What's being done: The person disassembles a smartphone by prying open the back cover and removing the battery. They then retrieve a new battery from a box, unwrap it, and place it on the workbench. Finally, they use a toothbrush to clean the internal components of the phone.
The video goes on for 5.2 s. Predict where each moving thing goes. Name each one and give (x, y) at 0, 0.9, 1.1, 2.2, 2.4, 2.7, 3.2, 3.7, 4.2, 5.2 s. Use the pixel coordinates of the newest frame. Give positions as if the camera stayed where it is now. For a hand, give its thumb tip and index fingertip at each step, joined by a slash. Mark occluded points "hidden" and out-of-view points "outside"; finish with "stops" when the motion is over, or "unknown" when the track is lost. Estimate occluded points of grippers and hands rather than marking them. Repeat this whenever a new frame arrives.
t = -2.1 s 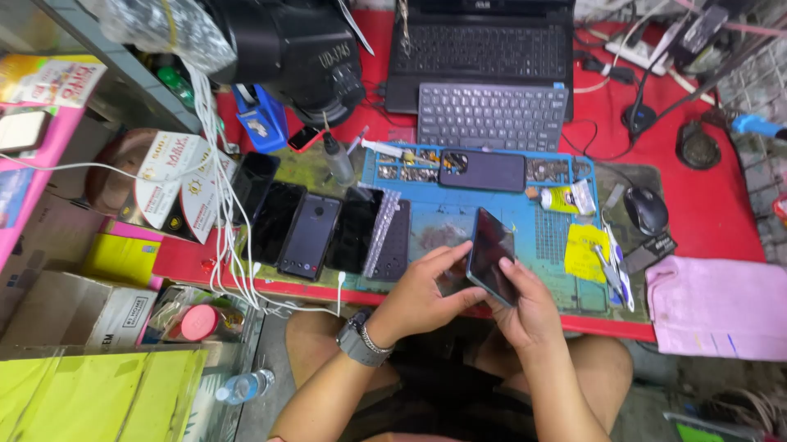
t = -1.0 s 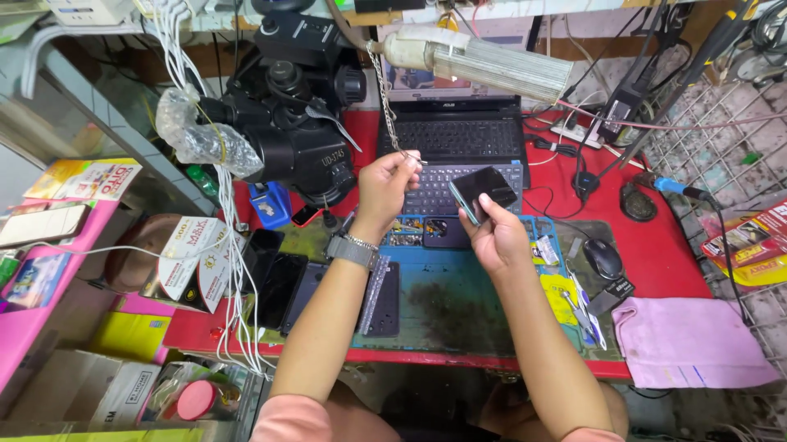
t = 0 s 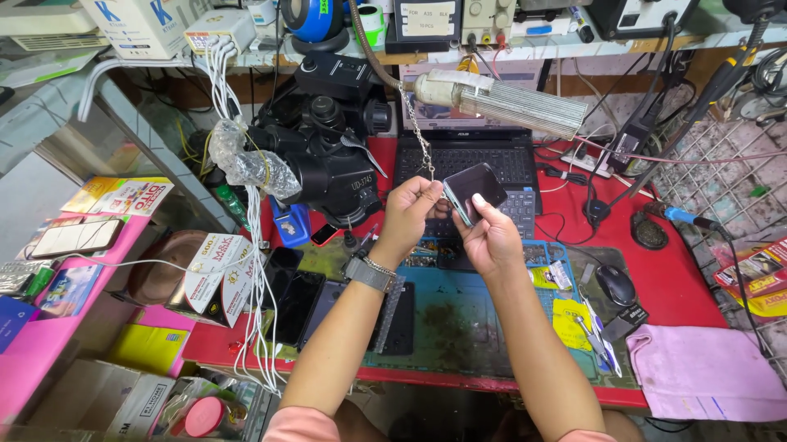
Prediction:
black-screen smartphone: (475, 192) (485, 186) (483, 185) (486, 167) (484, 165) (483, 163) (497, 159) (509, 157) (522, 170) (515, 316)
SIM ejector pin on a metal chain: (425, 155) (412, 133) (402, 132) (423, 134) (423, 132) (420, 134) (419, 132) (421, 130) (415, 148) hidden
left hand: (438, 182)/(444, 194) (429, 162)/(423, 182) (425, 154)/(411, 178) (445, 151)/(418, 165) (443, 149)/(416, 164) (438, 148)/(412, 165) (436, 146)/(414, 166) (442, 146)/(424, 162) (432, 157)/(411, 165) (468, 333)/(468, 333)
right hand: (474, 197)/(473, 194) (485, 192)/(482, 188) (482, 192)/(481, 187) (485, 173)/(483, 169) (481, 169)/(480, 165) (478, 167)/(478, 161) (481, 161)/(488, 148) (485, 162)/(511, 151) (501, 171)/(518, 160) (497, 331)/(517, 317)

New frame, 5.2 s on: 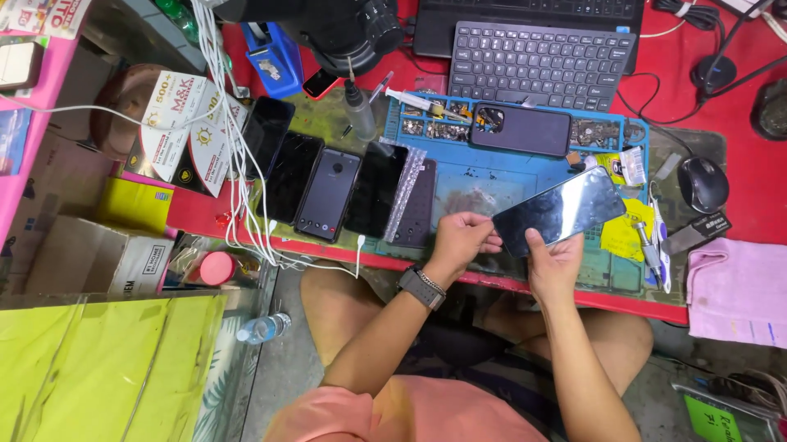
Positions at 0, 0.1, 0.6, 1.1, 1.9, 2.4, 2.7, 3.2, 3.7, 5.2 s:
black-screen smartphone: (558, 212) (557, 211) (551, 215) (558, 212) (552, 213) (555, 211) (554, 210) (557, 210) (560, 211) (464, 215)
small SIM card tray: hidden hidden hidden (491, 235) (484, 203) stops
left hand: (494, 227)/(493, 226) (493, 226)/(493, 225) (486, 228)/(491, 228) (490, 231)/(494, 223) (477, 231)/(485, 212) (516, 232)/(516, 212) (519, 233)/(520, 212) (517, 229)/(518, 210) (518, 232)/(515, 208) (467, 214)/(464, 195)
right hand: (531, 228)/(560, 215) (534, 227)/(558, 216) (531, 233)/(555, 222) (533, 223)/(558, 215) (541, 224)/(551, 207) (544, 228)/(548, 206) (543, 229)/(547, 206) (544, 228)/(551, 205) (541, 227)/(555, 207) (508, 255)/(521, 235)

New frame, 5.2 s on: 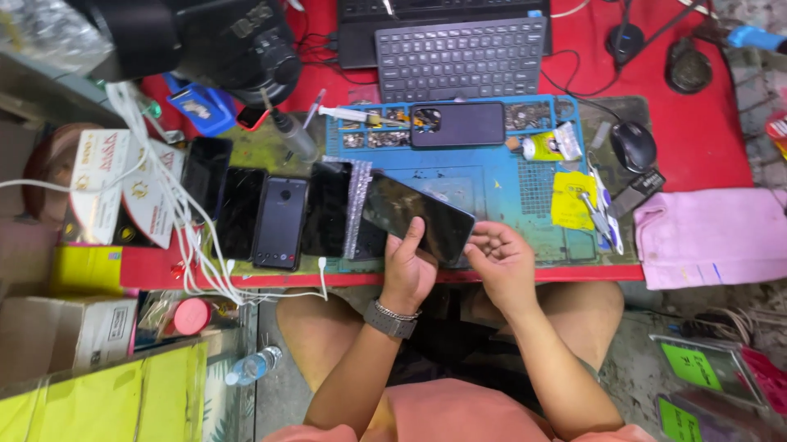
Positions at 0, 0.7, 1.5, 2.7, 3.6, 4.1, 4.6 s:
black-screen smartphone: (418, 217) (434, 225) (483, 250) (416, 224) (439, 238) (454, 236) (460, 231)
blue plastic pry pick: hidden hidden hidden (612, 252) (514, 237) (498, 230) (480, 230)
left hand: (419, 216)/(413, 198) (435, 230)/(432, 211) (494, 261)/(491, 240) (397, 227)/(396, 219) (425, 245)/(423, 231) (448, 237)/(450, 224) (464, 237)/(475, 228)
right hand: (468, 248)/(476, 226) (483, 244)/(485, 235) (508, 252)/(507, 243) (612, 257)/(616, 259) (510, 240)/(508, 231) (498, 230)/(490, 226) (477, 226)/(473, 221)

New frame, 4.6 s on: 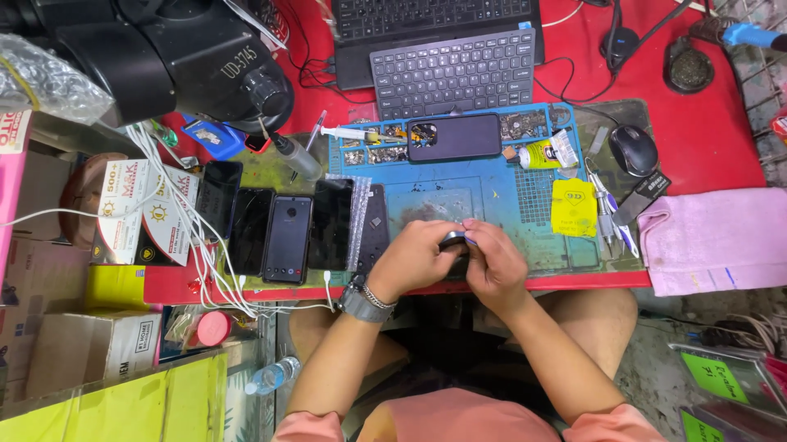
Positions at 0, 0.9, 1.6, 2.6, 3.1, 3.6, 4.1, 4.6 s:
black-screen smartphone: (453, 242) (461, 247) (458, 241) (474, 240) (480, 238) (470, 238) (471, 231) (477, 231)
blue plastic pry pick: (470, 241) (487, 242) (480, 238) (481, 243) (484, 240) (488, 238) (491, 236) (493, 230)
left hand: (459, 247)/(469, 238) (468, 250)/(470, 242) (464, 248)/(466, 235) (467, 256)/(475, 244) (485, 254)/(500, 205) (476, 238)/(481, 235) (484, 234)/(487, 230) (487, 235)/(491, 232)
right hand: (466, 236)/(463, 232) (487, 242)/(484, 239) (477, 233)/(474, 229) (481, 235)/(478, 234) (510, 239)/(492, 230) (505, 237)/(501, 231) (493, 231)/(489, 225) (500, 226)/(488, 221)

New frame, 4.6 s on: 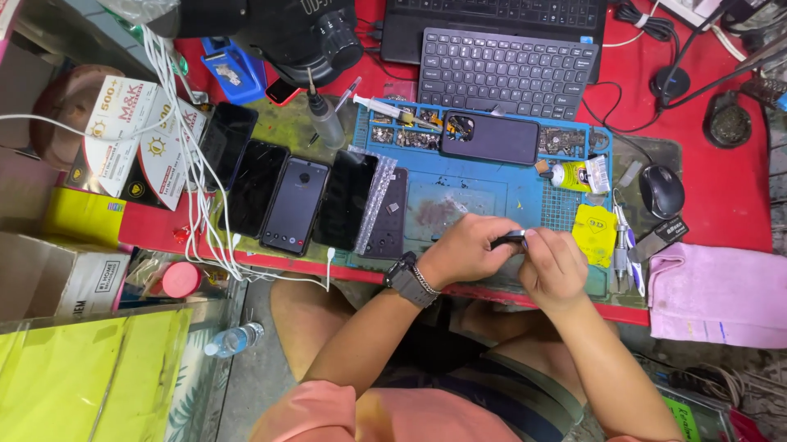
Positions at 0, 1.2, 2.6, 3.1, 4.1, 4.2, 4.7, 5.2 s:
black-screen smartphone: (508, 239) (502, 254) (518, 259) (449, 242) (489, 247) stops
blue plastic pry pick: (525, 242) (549, 261) hidden (557, 256) stops
left hand: (517, 245)/(522, 243) (489, 254)/(491, 240) (506, 271)/(504, 257) (430, 217)/(424, 202) (488, 285)/(479, 263) (486, 278)/(478, 269) (494, 287)/(471, 275) (499, 286)/(477, 272)
right hand: (533, 240)/(522, 232) (550, 263)/(543, 258) (526, 266)/(511, 253) (553, 262)/(566, 247) (482, 284)/(493, 254) (472, 314)/(482, 273) (487, 301)/(487, 273) (485, 308)/(494, 274)

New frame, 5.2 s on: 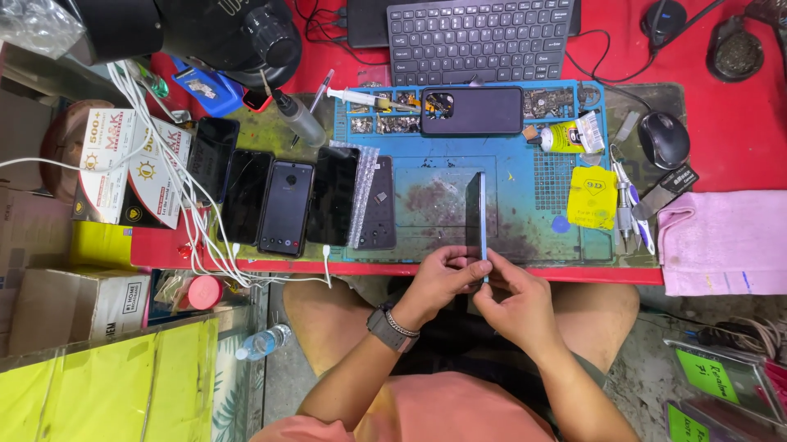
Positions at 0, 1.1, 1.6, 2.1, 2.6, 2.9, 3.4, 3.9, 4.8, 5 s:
black-screen smartphone: (478, 228) (456, 233) (449, 229) (454, 231) stops
light blue phone housing frame: hidden (489, 208) (513, 210) stops
left hand: (495, 263)/(476, 251) (441, 249)/(456, 241) (441, 271)/(426, 242) (453, 214)/(456, 212) (462, 213)/(456, 215) (460, 215)/(457, 207) (459, 219)/(479, 190) (463, 214)/(470, 183) (466, 200)/(474, 171) (430, 189)/(437, 160)
right hand: (485, 287)/(489, 251) (497, 254)/(491, 242) (544, 241)/(555, 228) (548, 235)/(552, 227) stops

